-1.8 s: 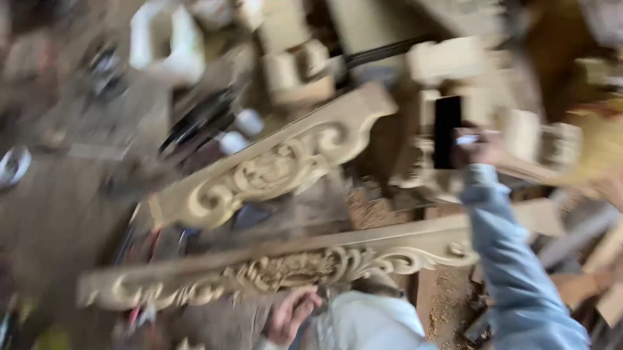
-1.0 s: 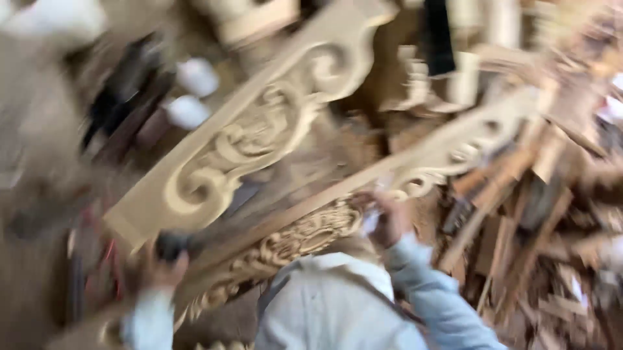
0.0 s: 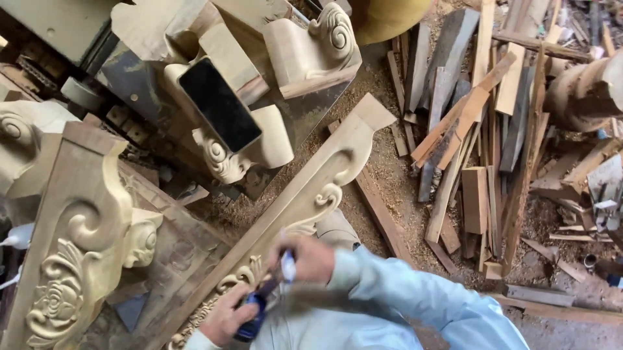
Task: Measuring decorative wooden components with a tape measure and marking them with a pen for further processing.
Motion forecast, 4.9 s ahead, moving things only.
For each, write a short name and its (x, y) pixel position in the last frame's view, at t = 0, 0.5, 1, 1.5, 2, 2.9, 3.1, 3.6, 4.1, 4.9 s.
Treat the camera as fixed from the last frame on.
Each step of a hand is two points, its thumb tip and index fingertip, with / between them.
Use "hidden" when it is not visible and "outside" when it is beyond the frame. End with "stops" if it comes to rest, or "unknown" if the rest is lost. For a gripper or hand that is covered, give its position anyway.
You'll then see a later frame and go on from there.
blue tape measure: (250, 317) (191, 346) (187, 348) (186, 347) (187, 348) (188, 346) (188, 346) (187, 347) (188, 346) (199, 344)
white and blue pen: (287, 262) (403, 98) (399, 96) (403, 96) (402, 96) (403, 96) (403, 96) (404, 95) (403, 95) (409, 91)
left hand: (252, 308)/(258, 299) (197, 342)/(197, 330) (187, 318)/(187, 325) (191, 316)/(189, 324) (191, 316)/(189, 323) (191, 317)/(191, 323) (191, 316)/(190, 323) (191, 318)/(190, 323) (190, 318)/(190, 323) (200, 322)/(201, 322)
right hand: (283, 271)/(278, 263) (387, 98)/(391, 93) (378, 101)/(384, 98) (380, 98)/(387, 98) (380, 98)/(388, 98) (382, 96)/(389, 97) (382, 96)/(389, 96) (382, 96)/(389, 96) (383, 95)/(389, 96) (384, 90)/(393, 90)

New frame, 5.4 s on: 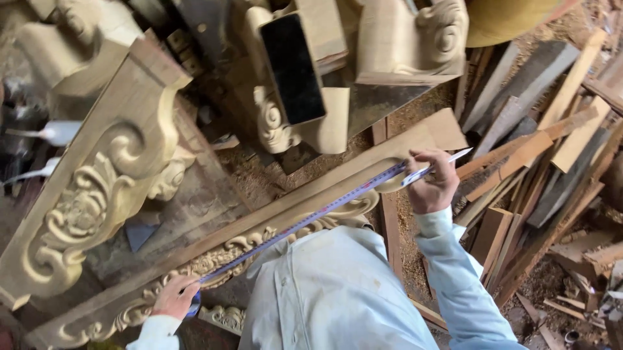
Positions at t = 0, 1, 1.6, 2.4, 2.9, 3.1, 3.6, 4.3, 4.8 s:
blue tape measure: (192, 304) (140, 348) (144, 339) (125, 326) (128, 325) (126, 325) (125, 325) (128, 323) (121, 326)
white and blue pen: (433, 168) (270, 262) (253, 269) (214, 270) (213, 268) (215, 267) stops
left hand: (197, 282)/(199, 279) (150, 321)/(153, 328) (155, 314)/(159, 317) (138, 301)/(138, 313) (140, 300)/(140, 310) (139, 300)/(139, 311) (135, 301)/(134, 313) (141, 299)/(136, 312) (137, 303)/(128, 317)
right hand: (408, 159)/(413, 157) (258, 250)/(249, 243) (236, 257)/(244, 251) (197, 263)/(196, 259) (199, 260)/(197, 259) (202, 258)/(200, 258) (205, 256)/(202, 257) (210, 259)/(207, 255) (205, 261)/(204, 258)

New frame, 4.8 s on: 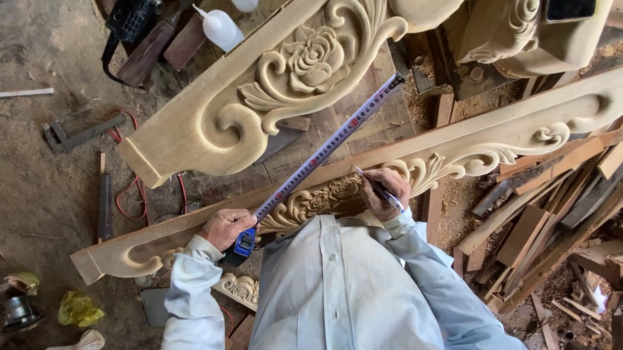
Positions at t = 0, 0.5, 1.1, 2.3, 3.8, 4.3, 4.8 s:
long carved wooden rail: (321, 192) (321, 192) (321, 192) (321, 192) (327, 192) (316, 198) (330, 175)
blue tape measure: (242, 244) (242, 244) (237, 241) (307, 120) (325, 131) (320, 127) (320, 127)
white and blue pen: (381, 189) (381, 190) (385, 182) (502, 190) outside outside outside
left hand: (262, 220)/(249, 236) (263, 219)/(247, 237) (250, 219)/(246, 232) (350, 131)/(332, 135) (354, 143)/(336, 110) (376, 209)/(378, 150) (399, 171)/(388, 139)
right hand: (361, 179)/(363, 175) (363, 177)/(363, 173) (368, 175)/(368, 167) (482, 171)/(493, 165) outside outside outside

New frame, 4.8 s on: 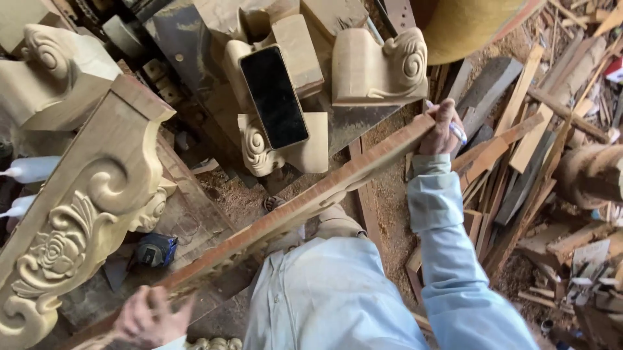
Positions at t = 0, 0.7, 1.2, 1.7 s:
long carved wooden rail: (209, 264) (190, 286) (195, 282) (204, 293)
white and blue pen: (448, 123) (460, 140) (454, 143) (466, 164)
left hand: (201, 291)/(155, 287) (189, 299)/(164, 297) unknown
right hand: (450, 103)/(428, 117) (465, 128)/(441, 132) (459, 130)/(434, 134) (486, 162)/(454, 161)

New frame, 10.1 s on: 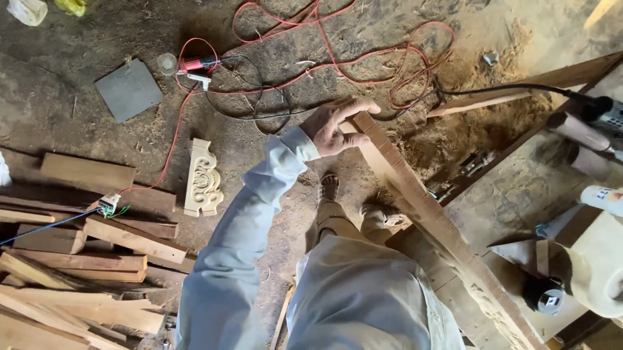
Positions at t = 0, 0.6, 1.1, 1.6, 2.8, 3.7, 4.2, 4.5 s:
long carved wooden rail: (492, 299) (460, 321) (476, 325) (488, 327) (501, 280) stops
blue tape measure: (544, 296) (544, 296) (544, 296) (543, 301) (294, 107) (323, 123) stops
white and blue pen: hidden hidden outside (550, 311) (402, 205) (396, 201) (416, 199) (389, 183)
left hand: (372, 140)/(379, 105) (328, 135)/(329, 119) (332, 127)/(328, 118) (361, 137)/(355, 126) (288, 131)/(305, 124) (337, 131)/(327, 130) (337, 138)/(328, 133) (341, 135)/(331, 130)
right hand: (554, 340)/(557, 323) outside outside (508, 284)/(549, 294) (379, 199)/(386, 197) (380, 182)/(388, 191) (417, 177)/(409, 163) (373, 161)/(376, 156)

